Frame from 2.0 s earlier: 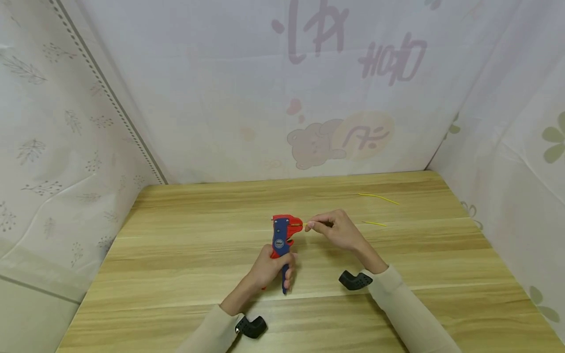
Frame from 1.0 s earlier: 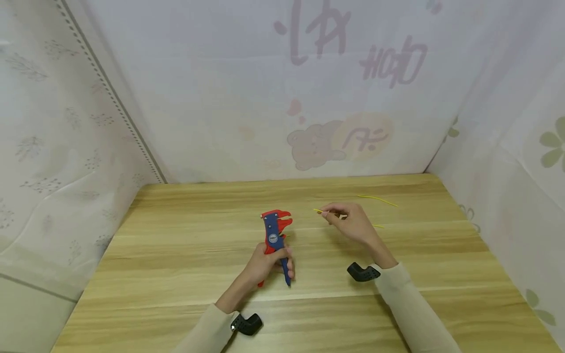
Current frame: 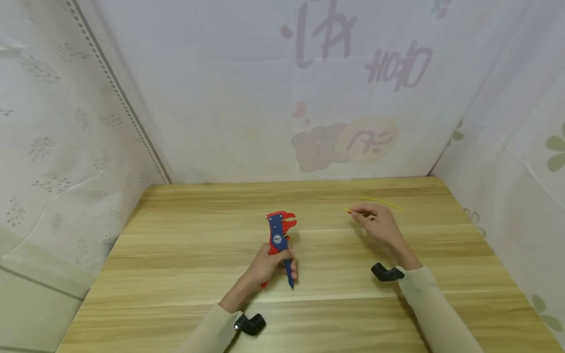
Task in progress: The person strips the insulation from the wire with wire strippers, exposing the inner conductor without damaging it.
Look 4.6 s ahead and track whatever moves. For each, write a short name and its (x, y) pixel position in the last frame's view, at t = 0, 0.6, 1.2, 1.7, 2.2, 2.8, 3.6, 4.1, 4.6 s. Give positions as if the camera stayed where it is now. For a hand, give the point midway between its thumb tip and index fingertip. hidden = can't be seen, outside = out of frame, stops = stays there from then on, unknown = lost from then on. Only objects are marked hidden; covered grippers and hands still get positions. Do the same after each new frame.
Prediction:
short yellow wire: (357, 214) (370, 216) (376, 218) stops
right hand: (346, 214) (361, 215) (371, 218) (373, 218) (374, 211) (373, 200) stops

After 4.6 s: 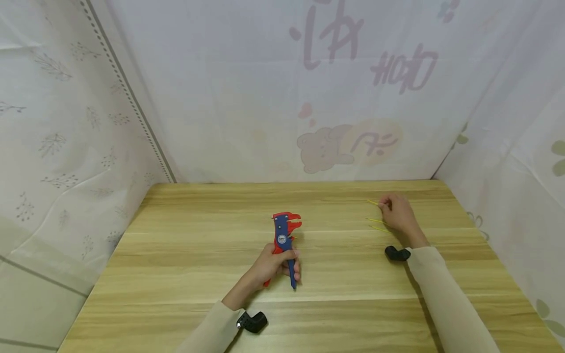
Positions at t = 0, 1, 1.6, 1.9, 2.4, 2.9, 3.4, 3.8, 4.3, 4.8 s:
longer yellow wire: (384, 206) (384, 206) (379, 210) (374, 211) (365, 213) (357, 216) (349, 217) (342, 219) (336, 221) (327, 224)
right hand: (377, 205) (377, 207) (369, 209) (364, 210) (356, 213) (346, 215) (337, 216) (330, 219) (326, 222) (318, 227)

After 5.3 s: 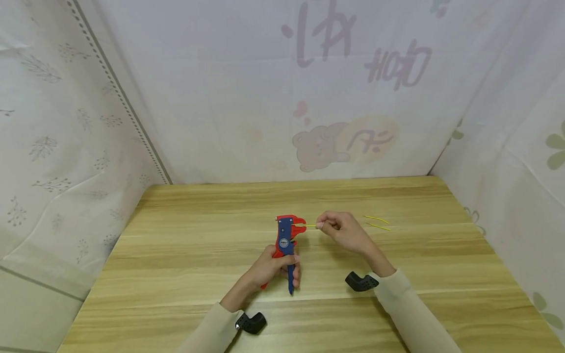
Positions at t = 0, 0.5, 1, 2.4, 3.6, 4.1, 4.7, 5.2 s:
red and blue wire stripper: (284, 246) (284, 246) (283, 247) (284, 246) (279, 242) (280, 242) (276, 241) (262, 241)
longer yellow wire: (318, 225) (315, 226) (315, 225) (316, 227) (324, 221) (337, 214) (347, 208) (352, 204)
left hand: (294, 261) (293, 262) (294, 263) (293, 263) (290, 251) (291, 254) (286, 253) (272, 252)
right hand: (312, 228) (309, 229) (309, 228) (309, 229) (312, 221) (324, 215) (336, 206) (341, 204)

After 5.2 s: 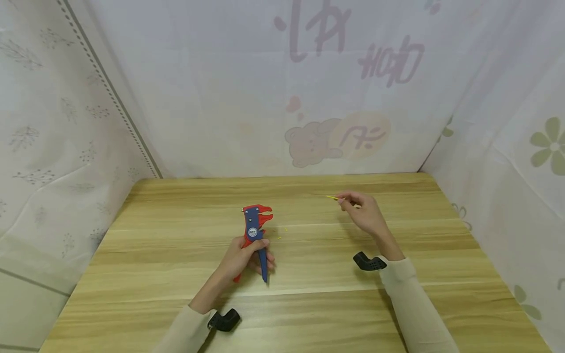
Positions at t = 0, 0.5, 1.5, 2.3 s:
red and blue wire stripper: (253, 236) (242, 234) (234, 233) (232, 233)
longer yellow wire: (343, 200) (352, 198) (365, 201) (375, 207)
left hand: (263, 247) (251, 243) (237, 236) (232, 236)
right hand: (332, 200) (341, 196) (358, 201) (366, 207)

